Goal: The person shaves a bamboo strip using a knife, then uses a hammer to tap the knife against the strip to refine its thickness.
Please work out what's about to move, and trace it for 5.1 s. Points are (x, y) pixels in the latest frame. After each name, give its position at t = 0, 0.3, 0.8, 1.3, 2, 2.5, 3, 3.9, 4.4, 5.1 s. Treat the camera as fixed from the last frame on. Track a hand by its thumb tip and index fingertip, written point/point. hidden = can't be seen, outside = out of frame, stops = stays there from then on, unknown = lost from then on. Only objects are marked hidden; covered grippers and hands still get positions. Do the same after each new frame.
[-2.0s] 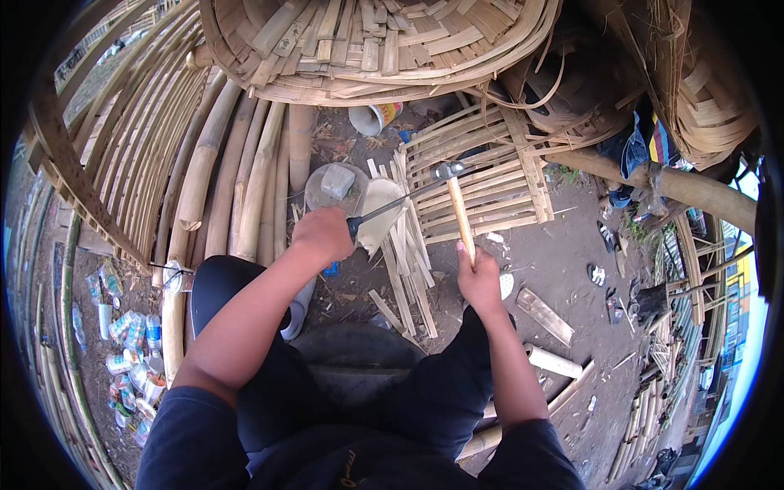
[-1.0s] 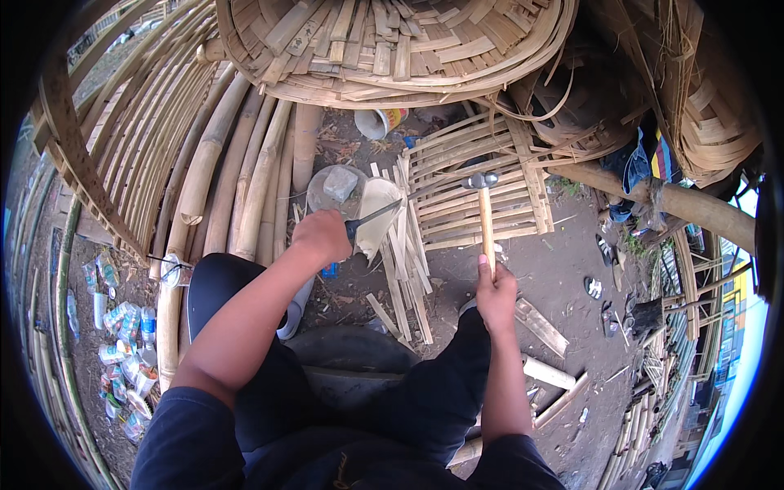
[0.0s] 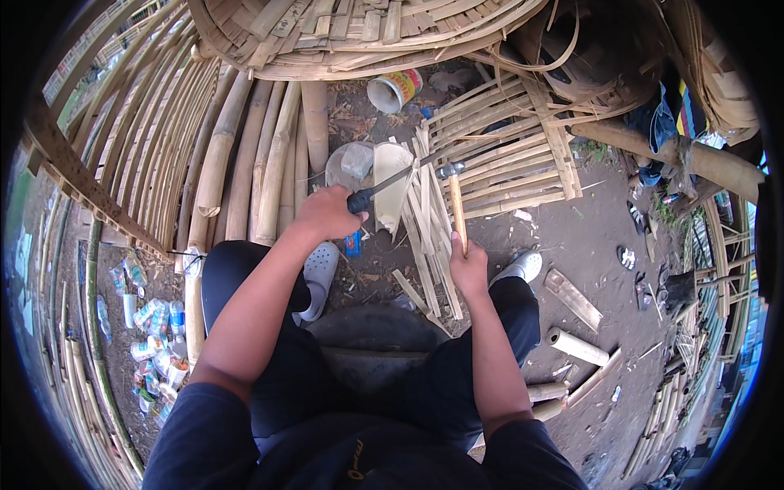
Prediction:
ball-peen hammer with wooden handle: (456, 200) (457, 197) (426, 205) (422, 208) (435, 202) (584, 164) (436, 210) (437, 195) (416, 223) (472, 184)
long knife with black handle: (390, 181) (393, 184) (393, 196) (388, 198) (397, 191) (394, 186) (396, 190) (398, 191) (397, 189) (386, 179)
left hand: (365, 220)/(345, 217) (377, 224)/(356, 221) (369, 223)/(354, 224) (371, 225)/(368, 201) (387, 213)/(367, 206) (356, 215)/(354, 206) (364, 218)/(359, 207) (362, 225)/(357, 237) (363, 221)/(360, 227) (342, 219)/(337, 232)
right hand: (454, 236)/(457, 252) (454, 237)/(458, 254) (438, 246)/(447, 260) (432, 248)/(442, 262) (442, 247)/(450, 262) (527, 216)/(510, 234) (439, 253)/(446, 267) (445, 242)/(452, 257) (429, 255)/(438, 271) (472, 221)/(477, 241)

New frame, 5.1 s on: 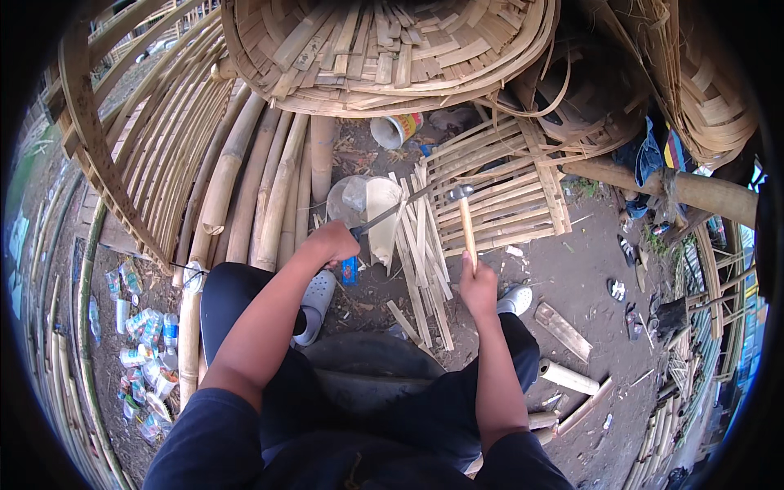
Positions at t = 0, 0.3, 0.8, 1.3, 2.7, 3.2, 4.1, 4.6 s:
ball-peen hammer with wooden handle: (467, 220) (512, 181) (542, 173) (513, 180) (499, 181) (508, 195) (483, 218) (433, 285)
long knife with black handle: (387, 213) (380, 223) (388, 226) (384, 232) (385, 241) (381, 235) (396, 239) (384, 228)
left hand: (344, 249)/(339, 260) (341, 253)/(337, 259) (350, 256)/(344, 262) (346, 263)/(339, 270) (343, 270)/(336, 275) (340, 268)/(334, 276) (352, 269)/(346, 277) (347, 262)/(343, 269)
right hand: (466, 255)/(470, 274) (491, 219)/(488, 234) (508, 210)/(502, 234) (490, 222)/(488, 244) (482, 227)/(482, 250) (488, 235)/(479, 259) (476, 253)/(474, 273) (436, 309)/(439, 319)

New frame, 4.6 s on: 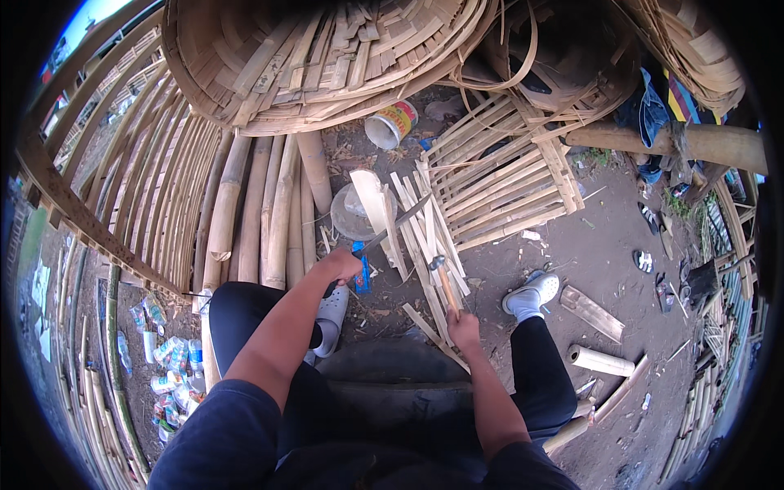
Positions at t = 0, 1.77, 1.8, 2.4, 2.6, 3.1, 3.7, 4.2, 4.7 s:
ball-peen hammer with wooden handle: (446, 284) (598, 164) (601, 194) (506, 199) (544, 185) (487, 217) (455, 267) (564, 223) (496, 226)
long knife with black handle: (386, 233) (401, 255) (403, 254) (404, 256) (404, 258) (399, 265) stops
wide pale split bamboo piece: (377, 217) (399, 227) (401, 227) (399, 227) (403, 228) (399, 231) (399, 238) (405, 231) (394, 233)
left hand: (354, 272)/(350, 279) (370, 289)/(365, 300) (370, 289)/(365, 300) (373, 294)/(366, 305) (375, 296)/(370, 306) stops
right hand: (450, 309)/(456, 319) (557, 210)/(544, 222) (559, 219)/(542, 227) (531, 231)/(547, 241) (533, 228)/(538, 239) (505, 243)/(519, 253) (460, 286)/(464, 299) (536, 245)/(521, 254) (512, 251)/(525, 263)

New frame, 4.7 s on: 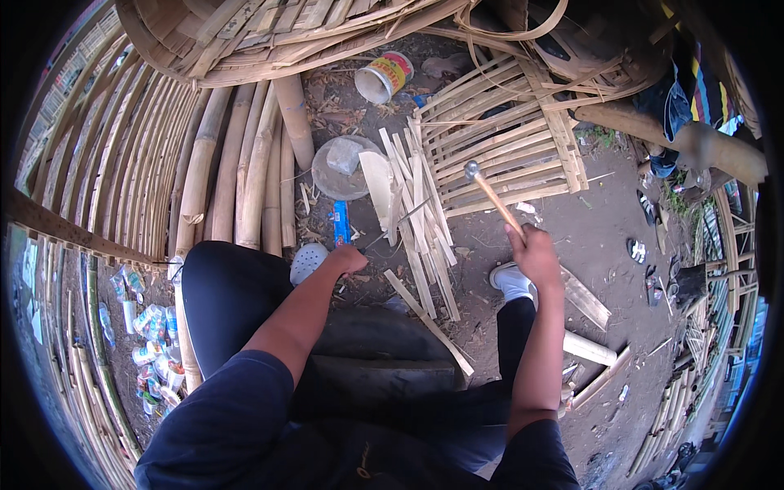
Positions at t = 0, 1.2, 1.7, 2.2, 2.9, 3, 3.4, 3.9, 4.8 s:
ball-peen hammer with wooden handle: (494, 197) (604, 148) (438, 220) (594, 306) (611, 209) (629, 258) (415, 238) (465, 213) (418, 247)
wide pale split bamboo piece: (381, 194) (394, 194) (411, 213) (381, 199) (385, 200) (384, 199) (386, 208) (400, 178) (394, 187)
left hand: (359, 265)/(351, 273) (366, 263)/(356, 267) (368, 266)/(361, 269) (364, 265)/(357, 275) (367, 262)/(360, 270) (369, 261)/(362, 269) (367, 260)/(361, 267) (372, 261)/(366, 265) (367, 270)/(360, 279)
right hand: (510, 227)/(522, 242) (579, 197)/(562, 214) (439, 247)/(441, 262) (561, 291)/(546, 264) (574, 226)/(551, 221) (590, 251)/(567, 230) (418, 259)/(423, 271) (461, 243)/(454, 262) (421, 267)/(427, 280)

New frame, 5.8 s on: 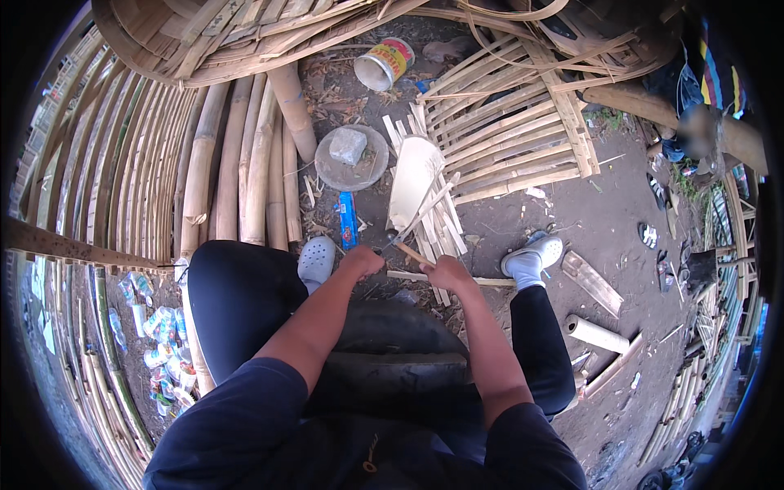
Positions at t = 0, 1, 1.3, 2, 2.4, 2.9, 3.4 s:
ball-peen hammer with wooden handle: (410, 251) (573, 179) (437, 231) (624, 189) (434, 231) (643, 161) (424, 254)
wide pale split bamboo piece: (413, 184) (389, 178) (386, 178) (390, 175) (379, 184) (389, 191) (366, 177)
right hand: (424, 267)/(439, 273) (536, 206)/(520, 218) (436, 255)/(442, 268) (576, 209)/(558, 216) (431, 254)/(434, 267) (605, 199)/(586, 208) (428, 273)/(435, 282)

